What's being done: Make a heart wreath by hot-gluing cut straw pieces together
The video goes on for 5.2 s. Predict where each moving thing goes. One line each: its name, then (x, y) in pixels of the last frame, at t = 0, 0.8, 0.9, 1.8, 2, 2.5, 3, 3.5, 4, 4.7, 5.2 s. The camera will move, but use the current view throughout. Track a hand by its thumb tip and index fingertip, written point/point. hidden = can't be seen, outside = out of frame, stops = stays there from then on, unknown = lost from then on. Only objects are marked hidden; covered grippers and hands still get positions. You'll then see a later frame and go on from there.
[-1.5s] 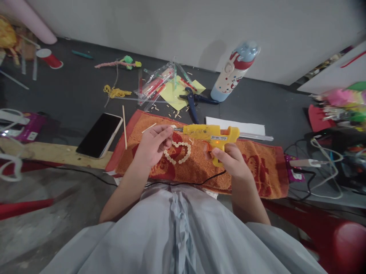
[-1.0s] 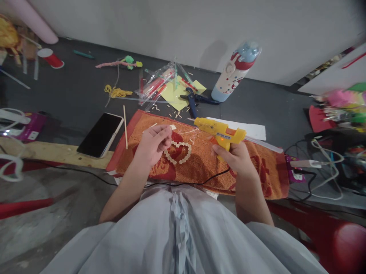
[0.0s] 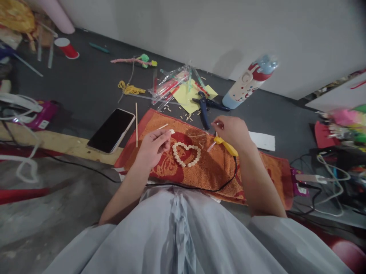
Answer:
small cluster of glued straw pieces: (172, 132) (152, 134) (151, 134) (171, 133) (174, 134) (173, 134) (174, 136) (175, 136) (174, 136) (173, 135) (171, 134)
tiny cut straw piece: hidden hidden hidden (173, 125) (177, 129) (176, 133) hidden hidden hidden hidden hidden
left hand: (175, 133)/(169, 139) (152, 135)/(152, 141) (151, 135)/(151, 140) (172, 136)/(170, 134) (174, 136)/(172, 135) (176, 134)/(171, 135) (177, 134)/(172, 136) (179, 137)/(172, 138) (179, 136)/(173, 138) (178, 133)/(173, 139) (174, 132)/(170, 138)
right hand: (215, 124)/(214, 125) (166, 108)/(166, 110) (166, 108)/(166, 110) (175, 125)/(173, 120) (179, 129)/(181, 122) (180, 133)/(179, 131) (182, 134)/(180, 131) (183, 135)/(187, 136) (183, 135)/(179, 137) (183, 132)/(184, 133) (190, 117)/(192, 119)

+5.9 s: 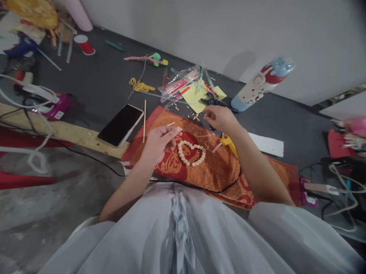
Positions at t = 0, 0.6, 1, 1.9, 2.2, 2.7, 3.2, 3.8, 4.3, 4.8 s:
yellow hot glue gun: (227, 142) (227, 142) (227, 142) (227, 142) (227, 142) (227, 142) (257, 139) (290, 133) (258, 137) (254, 137)
small cluster of glued straw pieces: (180, 131) (188, 134) (188, 135) (189, 129) (190, 129) (188, 127) (194, 128) (196, 128) (194, 129) (191, 130)
left hand: (183, 128)/(179, 133) (190, 134)/(184, 140) (192, 137)/(186, 140) (194, 132)/(187, 133) (194, 132)/(188, 134) (191, 127)/(187, 132) (197, 127)/(193, 131) (200, 130)/(194, 132) (198, 133)/(189, 133) (195, 133)/(188, 132)
right hand: (203, 118)/(202, 115) (189, 139)/(187, 136) (190, 137)/(187, 136) (194, 132)/(193, 134) (194, 133)/(192, 135) (231, 141)/(239, 137) (243, 142)/(241, 147) (245, 146)/(235, 149) (228, 152)/(225, 167) (228, 151)/(225, 167)

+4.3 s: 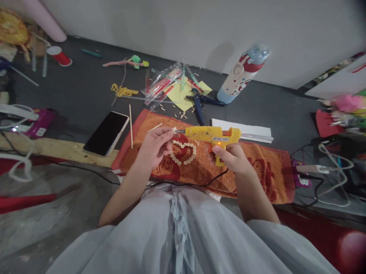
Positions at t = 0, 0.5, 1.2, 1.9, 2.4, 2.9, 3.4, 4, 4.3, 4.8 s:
yellow hot glue gun: (214, 135) (210, 135) (211, 136) (216, 137) (228, 131) (220, 127) stops
small cluster of glued straw pieces: (174, 130) (172, 131) (172, 132) (172, 131) (167, 129) (155, 129) (142, 129) (141, 129) (148, 125) (158, 131)
left hand: (177, 133)/(172, 134) (175, 134)/(170, 134) (175, 135)/(171, 134) (175, 134)/(172, 134) (170, 131)/(167, 132) (156, 131)/(155, 132) (143, 130)/(145, 133) (140, 129)/(144, 132) (147, 126)/(148, 127) (157, 134)/(157, 133)
right hand: (211, 148)/(212, 164) (211, 147)/(212, 163) (212, 148)/(212, 163) (215, 150)/(215, 162) (230, 138)/(233, 130) (190, 114)/(190, 116) (164, 110)/(165, 111) (164, 108)/(165, 109) (160, 118)/(161, 114) (163, 123)/(166, 117)

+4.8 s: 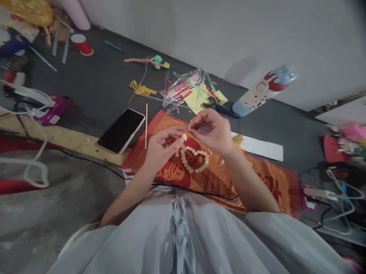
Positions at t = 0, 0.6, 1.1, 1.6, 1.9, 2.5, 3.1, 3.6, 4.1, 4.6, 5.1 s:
small cluster of glued straw pieces: (184, 137) (184, 136) (184, 137) (185, 137) (185, 137) (188, 137) (194, 138) (162, 134) (159, 133) (160, 134) (165, 130)
left hand: (184, 140)/(182, 139) (188, 140)/(181, 140) (187, 141)/(180, 140) (188, 142)/(181, 140) (189, 142)/(182, 140) (193, 137)/(185, 140) (198, 139)/(192, 141) (165, 133)/(163, 137) (161, 133)/(160, 137) (162, 133)/(162, 136) (166, 131)/(164, 135)
right hand: (190, 129)/(195, 125) (194, 136)/(195, 139) (196, 137)/(199, 141) (197, 137)/(200, 142) (196, 137)/(200, 142) (211, 133)/(214, 133) (223, 129)/(222, 129) (182, 111)/(179, 112) (177, 112)/(178, 114) (178, 111)/(178, 113) (168, 126)/(170, 130)

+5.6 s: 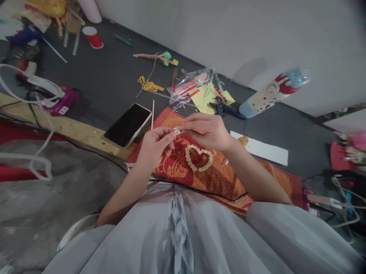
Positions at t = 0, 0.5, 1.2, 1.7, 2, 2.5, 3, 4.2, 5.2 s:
small cluster of glued straw pieces: (177, 132) (183, 132) (189, 135) (190, 136) (192, 139) (193, 144) (195, 141) (176, 125) (191, 140)
left hand: (181, 133)/(176, 135) (186, 134)/(180, 137) (192, 136)/(183, 138) (189, 136)/(185, 130) (188, 143)/(191, 135) (187, 147)/(199, 142) (191, 145)/(198, 140) (181, 126)/(177, 129) (193, 142)/(188, 140)
right hand: (185, 129)/(177, 133) (189, 133)/(181, 134) (193, 134)/(188, 137) (195, 135)/(190, 138) (196, 139)/(192, 140) (199, 143)/(193, 146) (200, 141)/(195, 143) (207, 122)/(205, 128) (212, 134)/(210, 135)

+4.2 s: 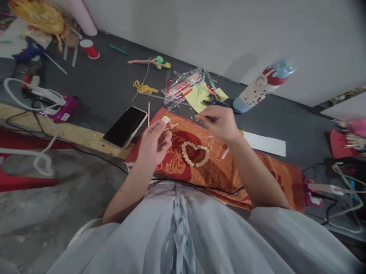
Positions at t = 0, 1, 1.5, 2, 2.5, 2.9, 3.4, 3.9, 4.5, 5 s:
small cluster of glued straw pieces: (166, 120) (184, 135) (196, 150) (199, 163) (196, 179) (200, 168) (198, 164) stops
left hand: (170, 121)/(169, 125) (186, 137)/(182, 136) (195, 152)/(196, 151) (194, 162)/(198, 162) (193, 181)/(195, 179) (191, 171)/(195, 163) (191, 167)/(195, 162) stops
right hand: (197, 117)/(197, 123) (205, 129)/(204, 130) (197, 153)/(194, 150) (199, 164)/(198, 162) (197, 182)/(195, 179) (202, 171)/(201, 167) (200, 166)/(198, 162) (201, 166)/(199, 164) stops

